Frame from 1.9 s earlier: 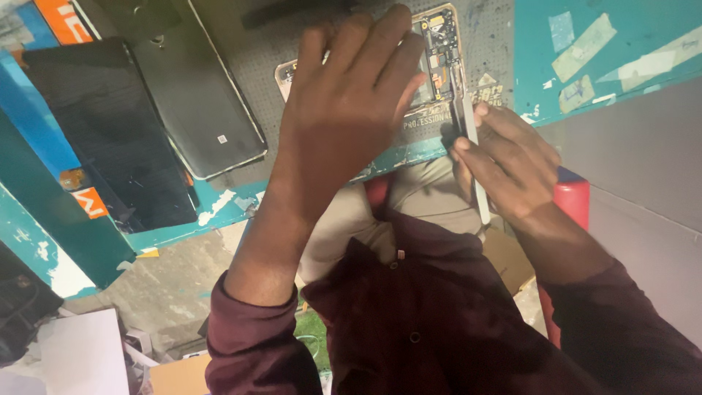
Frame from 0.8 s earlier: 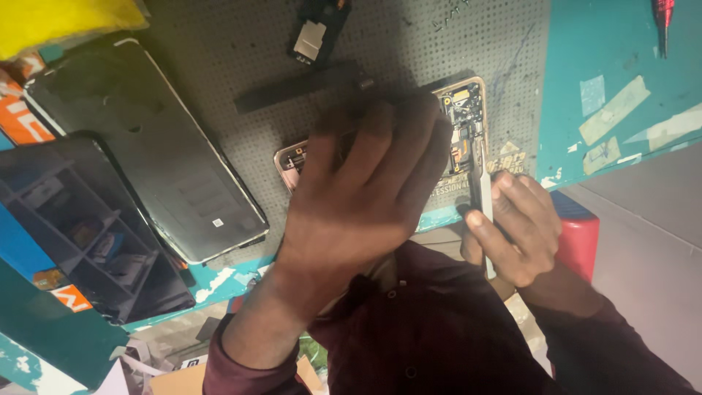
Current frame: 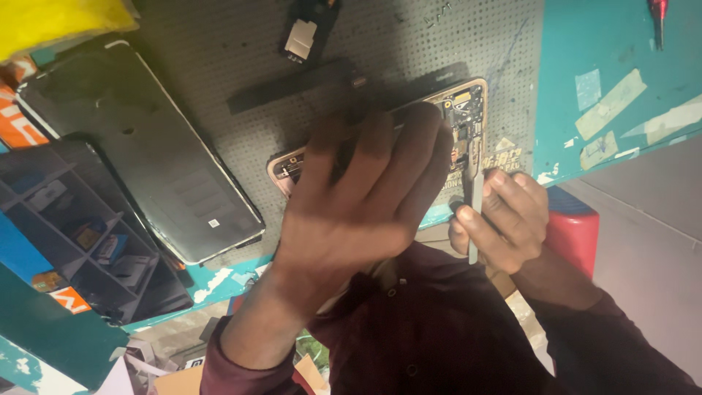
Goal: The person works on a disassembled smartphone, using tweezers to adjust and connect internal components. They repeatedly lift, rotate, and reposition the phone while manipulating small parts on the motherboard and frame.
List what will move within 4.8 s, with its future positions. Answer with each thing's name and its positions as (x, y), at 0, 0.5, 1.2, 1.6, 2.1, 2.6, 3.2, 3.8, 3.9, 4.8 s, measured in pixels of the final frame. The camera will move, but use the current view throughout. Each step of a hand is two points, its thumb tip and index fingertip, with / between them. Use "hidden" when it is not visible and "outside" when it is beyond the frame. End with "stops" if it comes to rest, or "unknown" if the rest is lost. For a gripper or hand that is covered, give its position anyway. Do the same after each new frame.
metal tweezers: (477, 192) (476, 193) (476, 194) (475, 192) (472, 191) (479, 195) (512, 211) (541, 210) (539, 211) (522, 222)
opened phone with rose-gold frame: (463, 129) (466, 131) (469, 132) (467, 130) (467, 131) (466, 137) (465, 138) (468, 143) (467, 142) (468, 150)
left hand: (417, 157)/(423, 126) (413, 149)/(426, 115) (430, 142)/(429, 125) (444, 146)/(434, 123) (443, 142)/(436, 120) (445, 157)/(440, 118) (437, 161)/(429, 125) (446, 166)/(428, 144) (449, 167)/(428, 145) (453, 172)/(427, 151)
right hand: (459, 216)/(461, 207) (458, 215)/(462, 208) (458, 215)/(463, 209) (458, 214)/(461, 205) (457, 215)/(461, 203) (464, 218)/(472, 208) (506, 218)/(515, 217) (525, 216)/(538, 196) (519, 216)/(536, 195) (502, 214)/(512, 202)

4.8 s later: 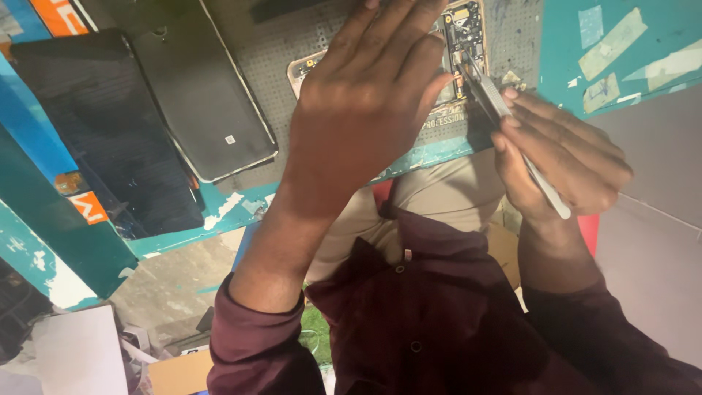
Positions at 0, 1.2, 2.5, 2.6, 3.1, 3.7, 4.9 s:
metal tweezers: (516, 134) (483, 135) (474, 135) (474, 136) (465, 134) (461, 130) outside
opened phone with rose-gold frame: (461, 53) (462, 54) (476, 50) (473, 52) (466, 52) (467, 49) (462, 27)
left hand: (447, 82)/(422, 54) (450, 79)/(426, 59) (438, 51)/(420, 49) (437, 56)/(422, 43) (424, 61)/(415, 47) (424, 52)/(414, 44) (460, 82)/(430, 11)
right hand: (495, 125)/(505, 117) (462, 135)/(472, 131) (453, 141)/(464, 139) (452, 140)/(462, 136) (452, 137)/(451, 130) (427, 140)/(441, 120) outside

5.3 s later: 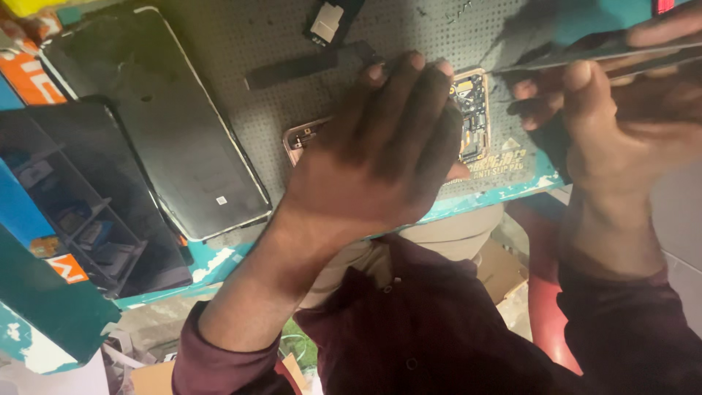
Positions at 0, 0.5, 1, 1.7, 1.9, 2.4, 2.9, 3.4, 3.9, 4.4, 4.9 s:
metal tweezers: (603, 57) (595, 110) (534, 31) (542, 79) (537, 83) (523, 82) (539, 65) (652, 75) (615, 42) (596, 69) (599, 39)
opened phone with rose-gold frame: (469, 116) (467, 115) (463, 118) (463, 125) (461, 131) (458, 133) (461, 129) (460, 122) (467, 119) (466, 110) (469, 112)
left hand: (447, 126)/(437, 86) (439, 126)/(432, 91) (448, 163)/(429, 103) (450, 168)/(427, 113) (450, 181)/(431, 110) (450, 182)/(431, 117) (449, 181)/(431, 116) (455, 174)/(432, 104) (446, 184)/(434, 110) (452, 165)/(435, 102) (450, 170)/(438, 103)
right hand: (581, 61)/(574, 55) (536, 106)/(556, 83) (528, 32)/(525, 32) (504, 110)/(521, 108) (512, 89)/(545, 86) (572, 45)/(539, 55) (578, 46)/(537, 48) (632, 73)/(663, 41) (562, 66)/(629, 14) (540, 82)/(556, 61) (543, 76)/(577, 44)

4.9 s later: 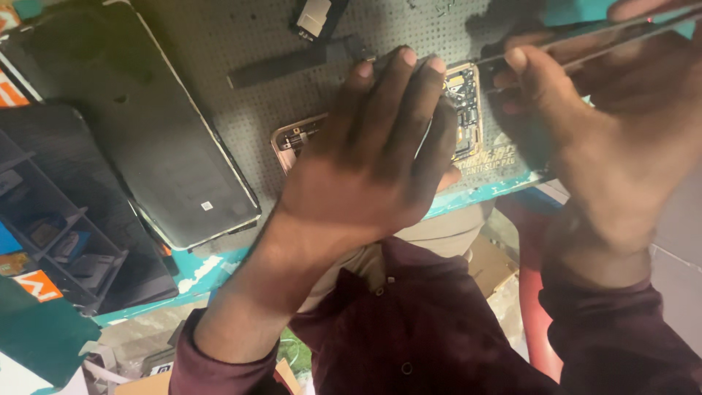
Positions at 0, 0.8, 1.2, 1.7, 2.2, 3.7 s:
metal tweezers: (587, 42) (590, 61) (544, 50) (534, 58) (531, 59) (560, 64)
left hand: (444, 170)/(433, 103) (441, 177)/(430, 114) (447, 172)/(422, 121) (446, 172)/(430, 114) (445, 174)/(422, 119) (455, 176)/(433, 109)
right hand: (533, 77)/(566, 46) (532, 103)/(559, 65) (508, 53)/(538, 47) (525, 26)/(521, 27) (534, 28)/(525, 34) (517, 53)/outside

